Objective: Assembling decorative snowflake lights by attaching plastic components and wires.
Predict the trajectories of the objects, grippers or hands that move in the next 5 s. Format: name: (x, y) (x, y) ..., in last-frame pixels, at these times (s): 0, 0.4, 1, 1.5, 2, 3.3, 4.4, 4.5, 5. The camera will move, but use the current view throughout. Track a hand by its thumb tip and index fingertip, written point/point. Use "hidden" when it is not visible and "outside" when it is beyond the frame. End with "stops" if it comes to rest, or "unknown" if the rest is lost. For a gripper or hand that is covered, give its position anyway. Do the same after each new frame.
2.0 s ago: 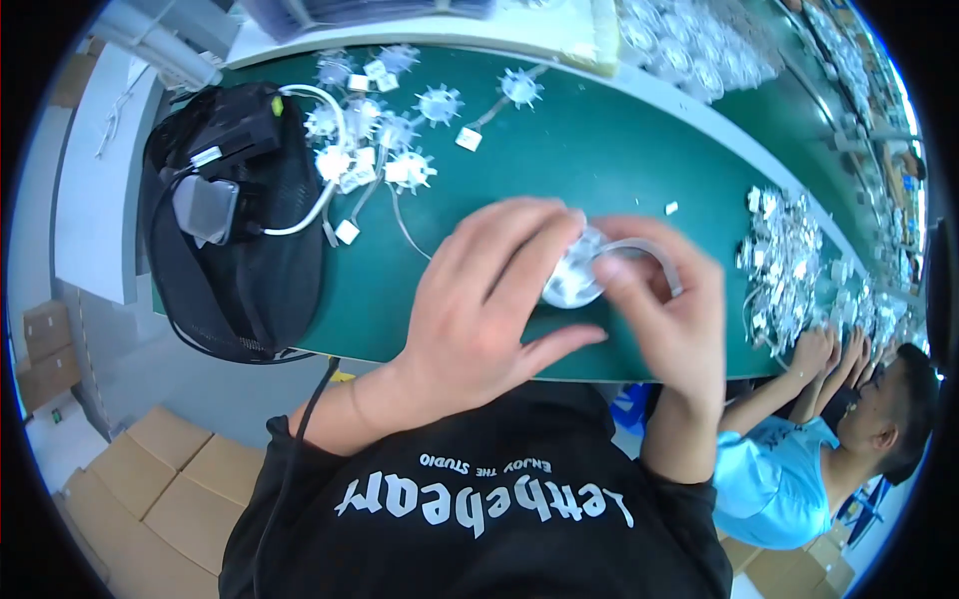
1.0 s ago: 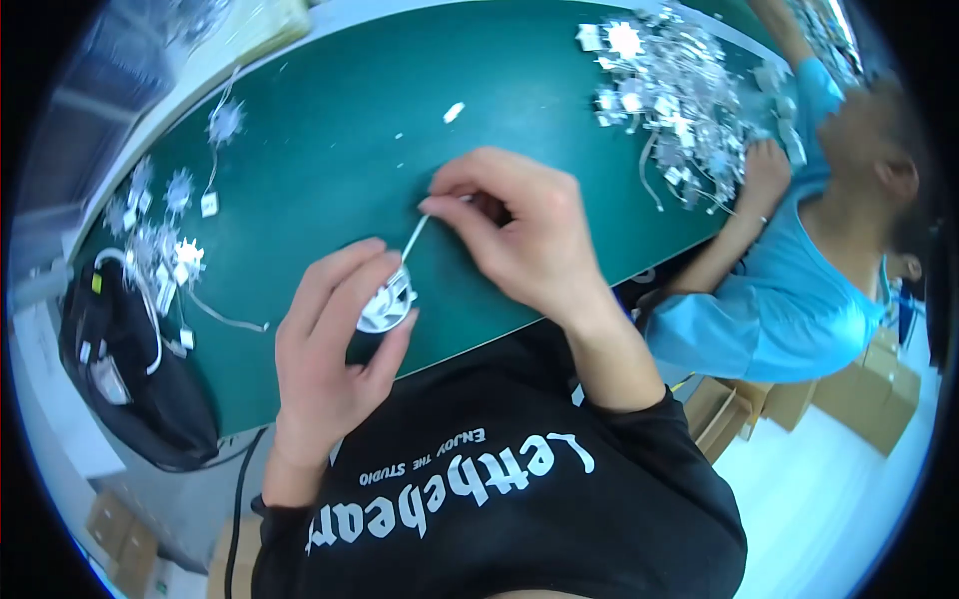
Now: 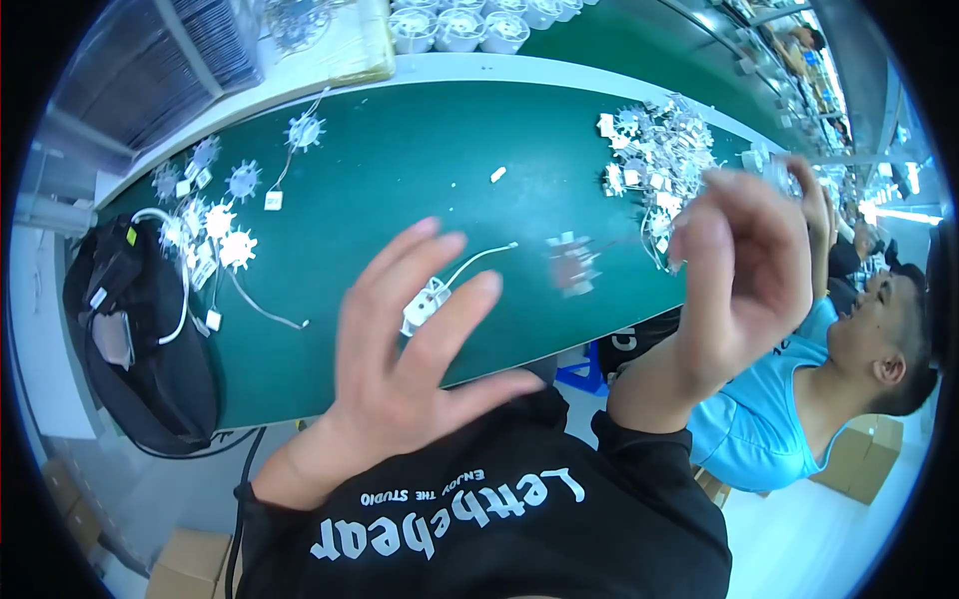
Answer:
snowflake-shaped plate with wire and connector: (571, 264) (471, 367) (447, 352) (436, 321) (441, 322) (430, 322) (427, 321) (426, 320) (421, 328)
left hand: (492, 323)/(484, 268) (465, 384)/(479, 343) (449, 391)/(438, 308) (437, 352)/(411, 280) (445, 346)/(413, 307) (435, 347)/(411, 306) (445, 346)/(415, 308) (445, 346)/(417, 308) (438, 351)/(411, 308)
right hand: (685, 208)/(703, 170) (577, 258)/(588, 222) (460, 400)/(467, 360) (466, 346)/(450, 304) (475, 342)/(454, 301) (456, 344)/(435, 313) (488, 314)/(483, 295) (478, 324)/(474, 301) (486, 334)/(480, 320)

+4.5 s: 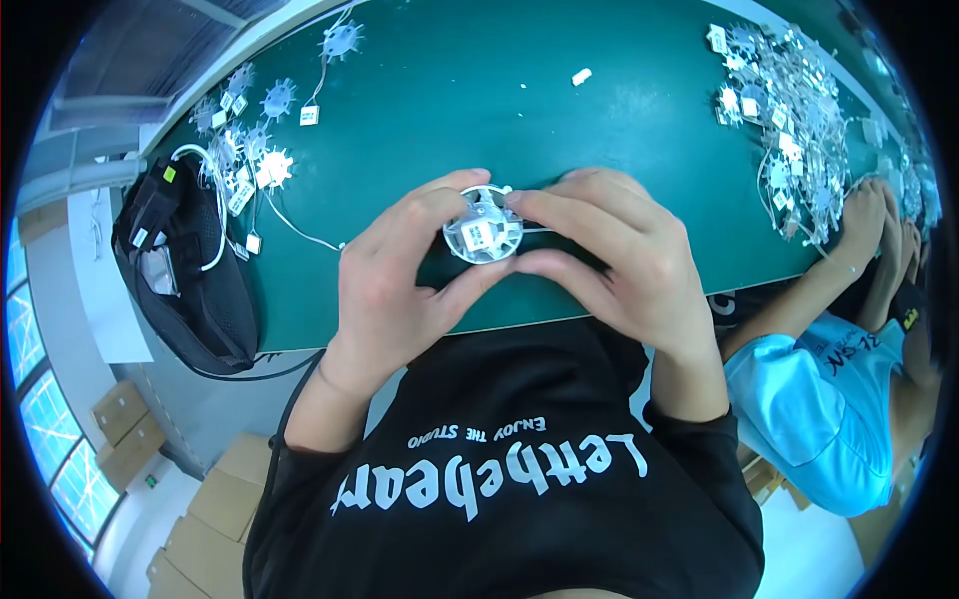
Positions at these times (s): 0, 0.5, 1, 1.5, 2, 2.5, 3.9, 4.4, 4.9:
white round plastic housing with wire: (482, 226) (479, 237) (478, 250) (392, 214) hidden hidden hidden hidden hidden
snowflake-shaped plate with wire and connector: (482, 229) (478, 240) (477, 282) (388, 246) hidden hidden hidden hidden hidden
white round plastic housing with yellow wire: hidden hidden hidden hidden hidden hidden (497, 235) (477, 239) (478, 238)
left hand: (508, 264)/(471, 213) (500, 270)/(463, 214) (492, 299)/(468, 245) (385, 247)/(383, 188) (450, 300)/(438, 219) (323, 227)/(301, 185) (532, 261)/(530, 176) (505, 269)/(508, 196) (504, 262)/(506, 187)
right hand: (546, 238)/(539, 206) (556, 252)/(548, 233) (508, 282)/(484, 200) (428, 268)/(403, 201) unknown

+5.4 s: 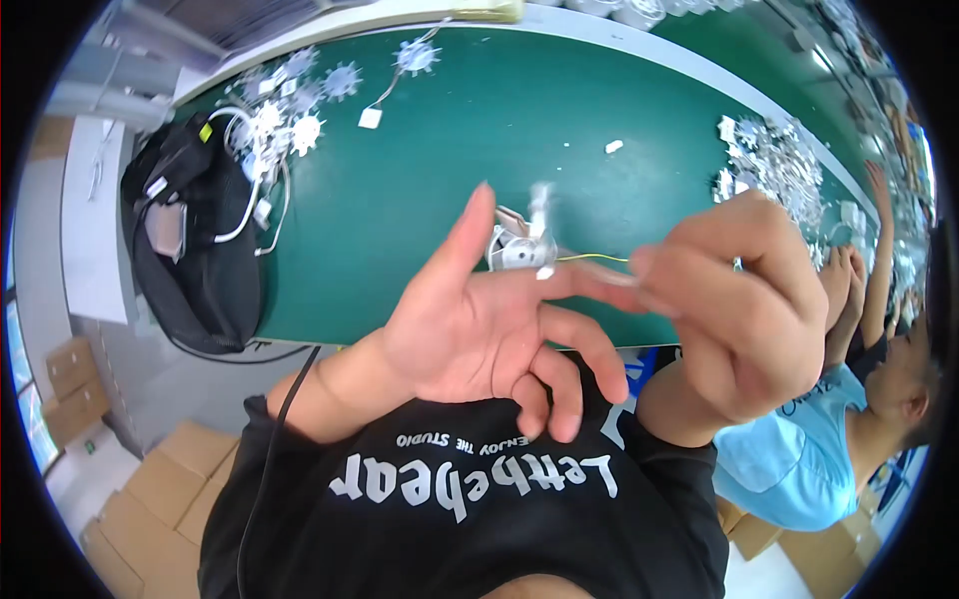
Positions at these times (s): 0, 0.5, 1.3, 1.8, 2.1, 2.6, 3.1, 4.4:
snowflake-shaped plate with wire and connector: (527, 220) (574, 285) (530, 258) (533, 268) (534, 269) (529, 267) (505, 276) hidden
left hand: (549, 349)/(577, 261) (545, 264)/(570, 282) (526, 298)/(508, 218) (522, 304)/(517, 242) (519, 300)/(521, 243) (521, 305)/(517, 247) (521, 302)/(495, 225) (498, 285)/(510, 216)
right hand: (695, 258)/(689, 234) (629, 309)/(665, 257) (549, 303)/(552, 251) (535, 318)/(541, 269) (543, 303)/(543, 265) (558, 299)/(562, 262) (530, 303)/(523, 216) (687, 18)/(708, 8)

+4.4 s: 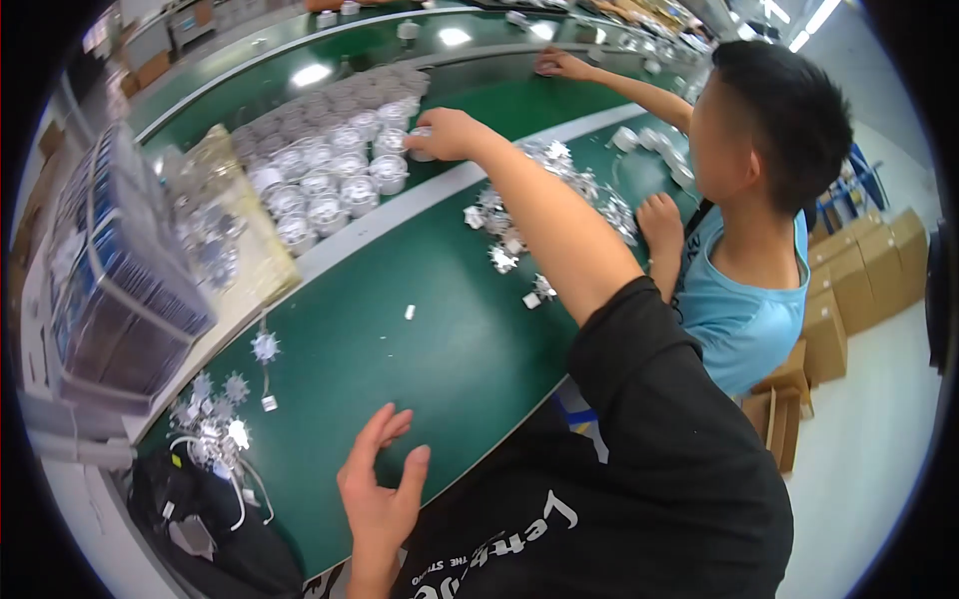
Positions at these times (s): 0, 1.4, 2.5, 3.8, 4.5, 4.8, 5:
white round plastic housing with wire: (423, 144) (435, 417) (415, 439) (415, 439) (441, 422) stops
snowflake-shaped plate with wire and connector: hidden hidden (431, 414) (433, 434) (447, 425) stops
left hand: (420, 448)/(393, 405) (456, 438)/(416, 392) (453, 429)/(392, 364) (420, 445)/(390, 411) (453, 454)/(420, 397) (454, 446)/(425, 417) (452, 448)/(424, 419)
right hand: (413, 146)/(423, 118) (485, 426)/(478, 421) (449, 413)/(418, 385) (440, 461)/(433, 435) (468, 441)/(448, 417) stops

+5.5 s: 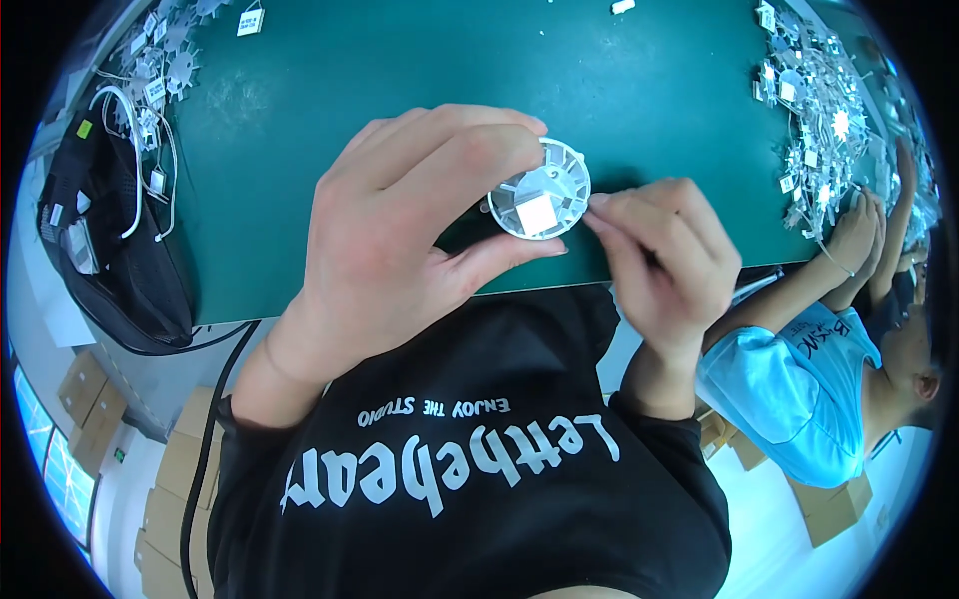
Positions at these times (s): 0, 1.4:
left hand: (528, 235)/(523, 164) (485, 207)/(473, 93)

